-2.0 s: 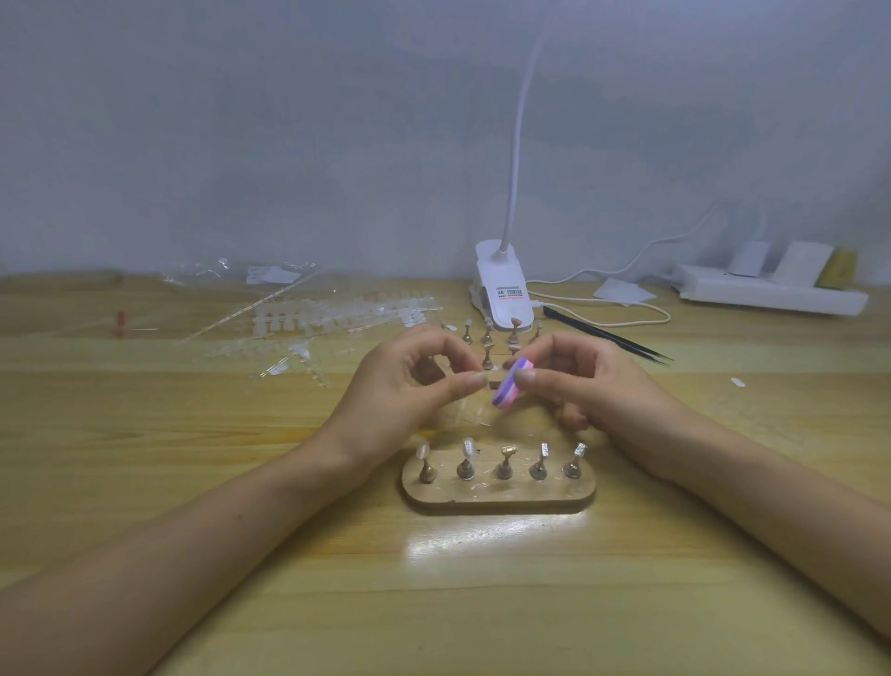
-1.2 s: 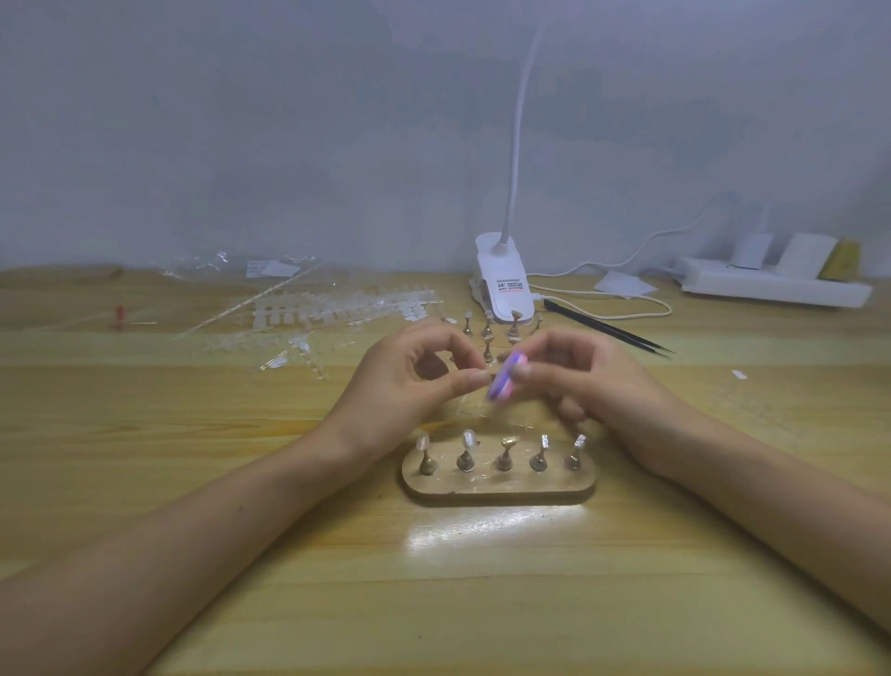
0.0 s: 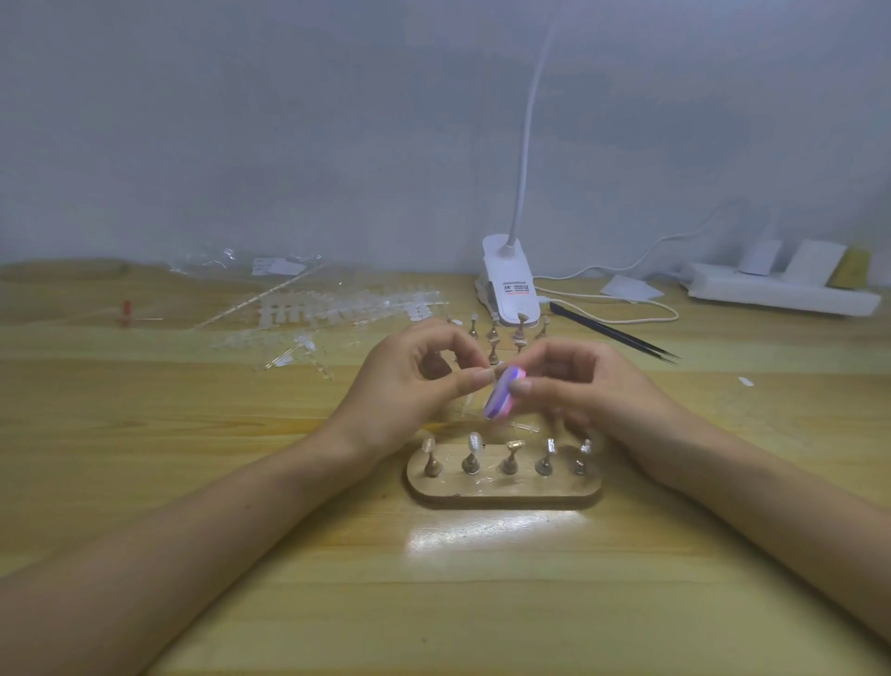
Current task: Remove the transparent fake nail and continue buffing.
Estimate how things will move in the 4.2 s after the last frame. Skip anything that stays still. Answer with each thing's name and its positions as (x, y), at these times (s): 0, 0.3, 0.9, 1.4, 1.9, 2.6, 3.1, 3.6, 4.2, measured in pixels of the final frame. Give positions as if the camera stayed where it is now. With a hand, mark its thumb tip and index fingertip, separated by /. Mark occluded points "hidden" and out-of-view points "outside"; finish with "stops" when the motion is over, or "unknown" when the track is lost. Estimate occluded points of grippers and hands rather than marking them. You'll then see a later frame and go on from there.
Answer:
purple and pink nail buffer: (504, 393) (510, 384) (506, 387) (505, 390) (500, 404) (504, 384) (492, 415) (505, 399) (507, 384)

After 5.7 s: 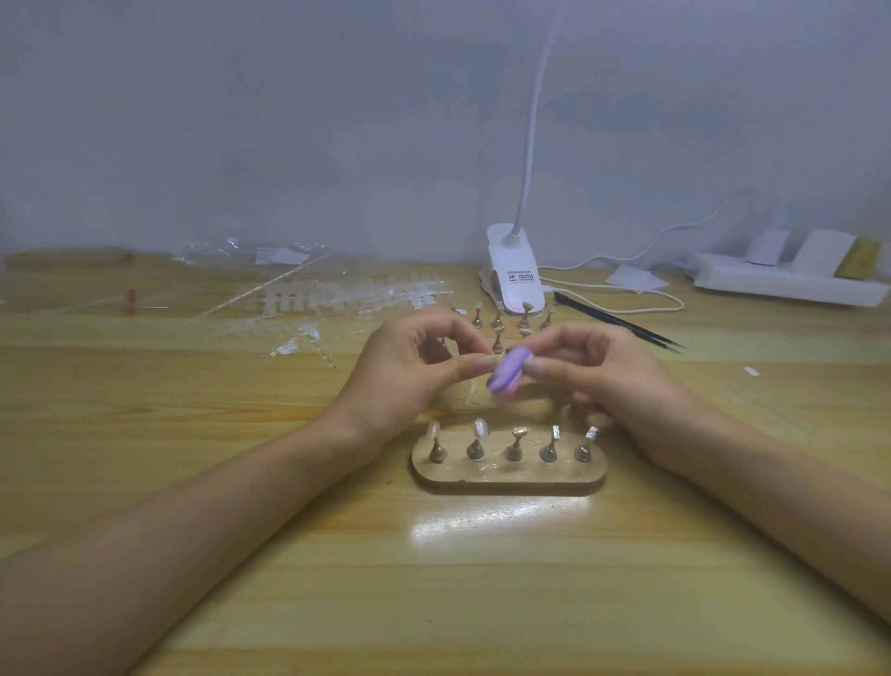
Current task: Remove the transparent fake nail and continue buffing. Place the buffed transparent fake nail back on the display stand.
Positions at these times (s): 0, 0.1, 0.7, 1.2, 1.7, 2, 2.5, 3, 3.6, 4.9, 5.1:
purple and pink nail buffer: (510, 371) (499, 396) (511, 364) (513, 369) (507, 388) (508, 381) (543, 353) (555, 365) (574, 382) stops
transparent fake nail: (500, 358) (502, 361) (499, 358) (499, 360) (502, 363) (499, 363) (503, 367) (525, 363) (579, 336) (511, 422) (513, 425)
left hand: (503, 362)/(493, 364) (501, 365)/(492, 366) (501, 364)/(489, 366) (500, 364)/(489, 365) (501, 368)/(490, 369) (500, 370)/(487, 372) (507, 369)/(495, 369) (536, 356)/(522, 369) (537, 467)/(557, 370) (538, 434)/(524, 319) (543, 431)/(523, 309)
right hand: (515, 373)/(510, 367) (515, 377)/(511, 369) (520, 370)/(516, 364) (521, 368)/(513, 361) (515, 368)/(510, 367) (516, 369)/(514, 371) (556, 348)/(557, 345) (531, 394)/(514, 350) (585, 352)/(580, 335) (516, 436)/(513, 428) (516, 440)/(515, 432)

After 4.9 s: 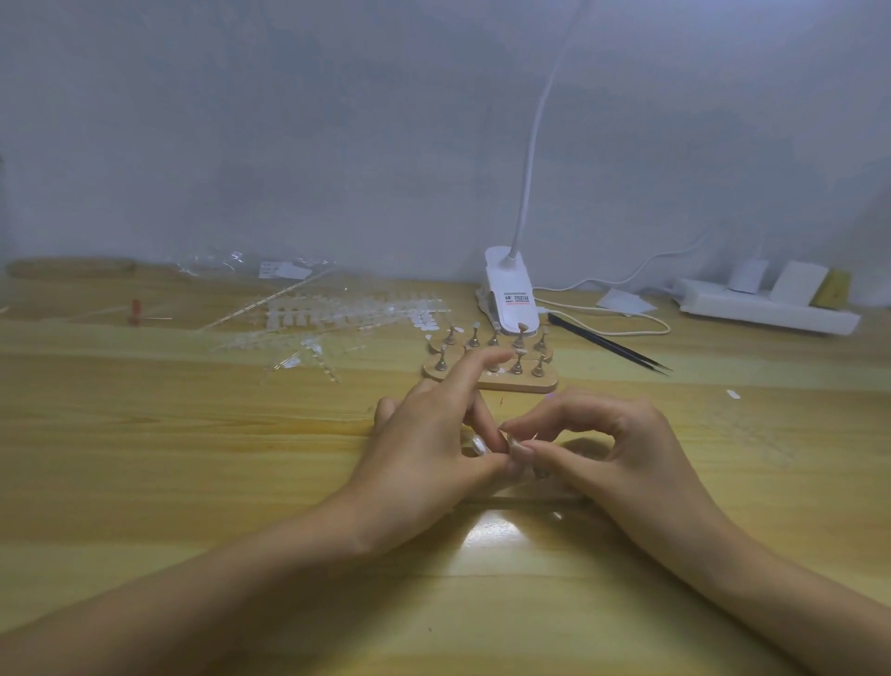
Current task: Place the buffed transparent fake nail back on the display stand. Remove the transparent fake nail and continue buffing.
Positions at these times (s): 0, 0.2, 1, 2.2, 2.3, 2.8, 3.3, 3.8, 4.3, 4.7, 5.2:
purple and pink nail buffer: (567, 402) (567, 402) (567, 402) (567, 402) (567, 402) (567, 402) (566, 400) (566, 399) (500, 398) (498, 413) (503, 405)
transparent fake nail: hidden hidden hidden (484, 414) (483, 414) (491, 421) (497, 377) (487, 378) (497, 377) (510, 386) (505, 375)
left hand: (533, 451)/(521, 341) (537, 448)/(521, 332) (528, 458)/(533, 346) (491, 431)/(499, 403) (490, 433)/(497, 399) (488, 422)/(485, 415) (502, 378)/(494, 384) (496, 385)/(478, 386) (496, 385)/(494, 384) (511, 388)/(505, 389) (501, 377)/(492, 380)
right hand: (512, 452)/(510, 444) (512, 456)/(511, 448) (502, 431)/(498, 395) (514, 444)/(524, 425) (517, 444)/(525, 428) (519, 444)/(525, 425) (530, 429)/(527, 419) (569, 410)/(561, 390) (506, 404)/(492, 375) (503, 408)/(507, 393) (516, 396)/(517, 369)

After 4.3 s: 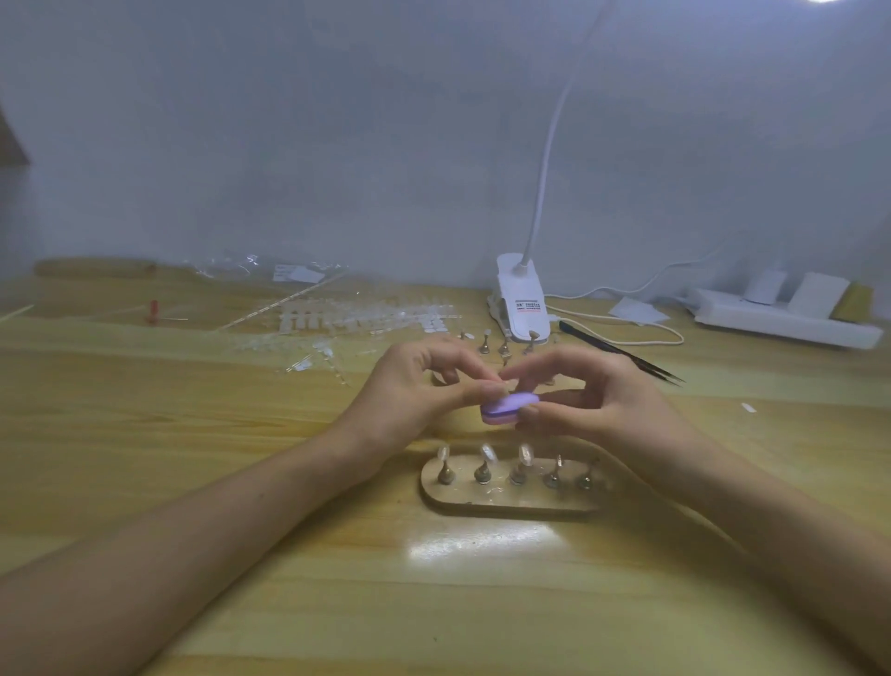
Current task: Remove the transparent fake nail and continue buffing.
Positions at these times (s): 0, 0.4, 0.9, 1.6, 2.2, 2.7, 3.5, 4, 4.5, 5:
purple and pink nail buffer: (510, 407) (504, 421) (509, 413) (520, 395) (519, 396) (504, 422) (507, 412) (506, 418) (523, 390) (516, 404)
right hand: (516, 412)/(502, 382) (512, 417)/(517, 401) (526, 404)/(528, 377) (530, 399)/(540, 367) (531, 401)/(539, 369) (526, 407)/(537, 379) (523, 405)/(565, 405) (526, 404)/(573, 406) (530, 396)/(577, 401) (529, 397)/(572, 400)

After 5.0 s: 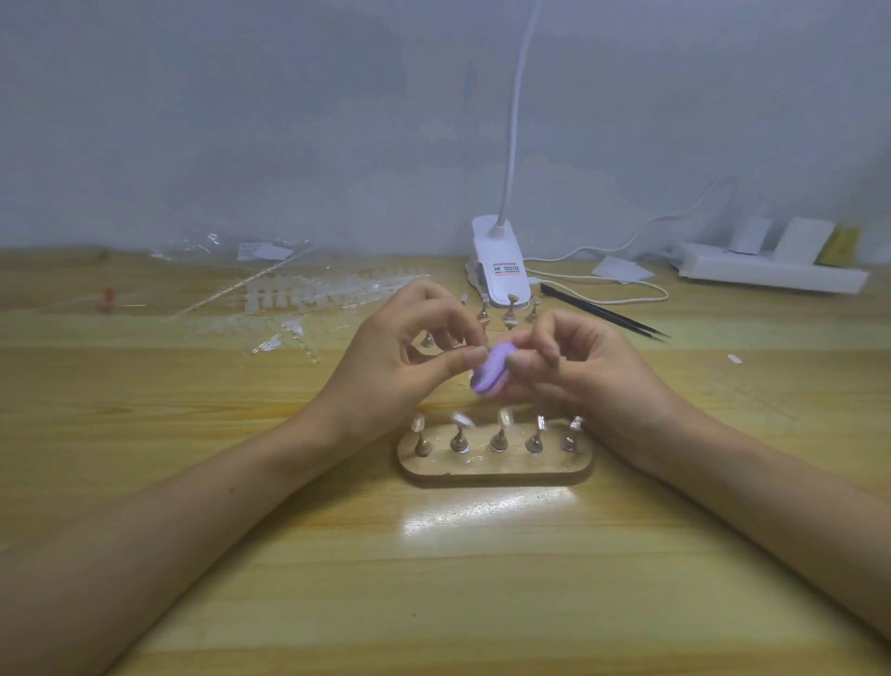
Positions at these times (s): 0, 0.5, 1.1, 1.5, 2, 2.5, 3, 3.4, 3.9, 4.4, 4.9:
purple and pink nail buffer: (493, 368) (490, 379) (486, 384) (496, 363) (491, 376) (494, 369) (498, 367) (495, 365) (483, 386) (495, 365) (490, 374)
right hand: (507, 360)/(552, 360) (503, 361)/(493, 302) (502, 364)/(491, 299) (513, 356)/(501, 317) (509, 365)/(511, 330) (507, 359)/(508, 327) (511, 356)/(507, 326) (510, 360)/(499, 320) (503, 370)/(488, 309) (509, 363)/(492, 312) (504, 364)/(490, 303)

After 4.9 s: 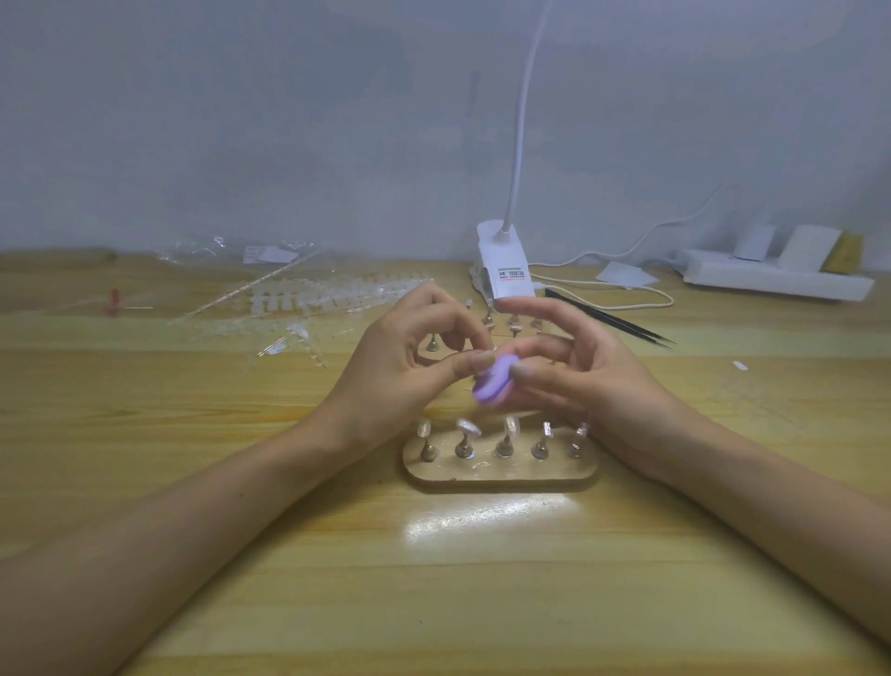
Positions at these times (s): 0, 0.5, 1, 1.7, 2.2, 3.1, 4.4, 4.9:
purple and pink nail buffer: (496, 379) (495, 385) (489, 392) (506, 360) (495, 379) (489, 390) (496, 375) (500, 369)

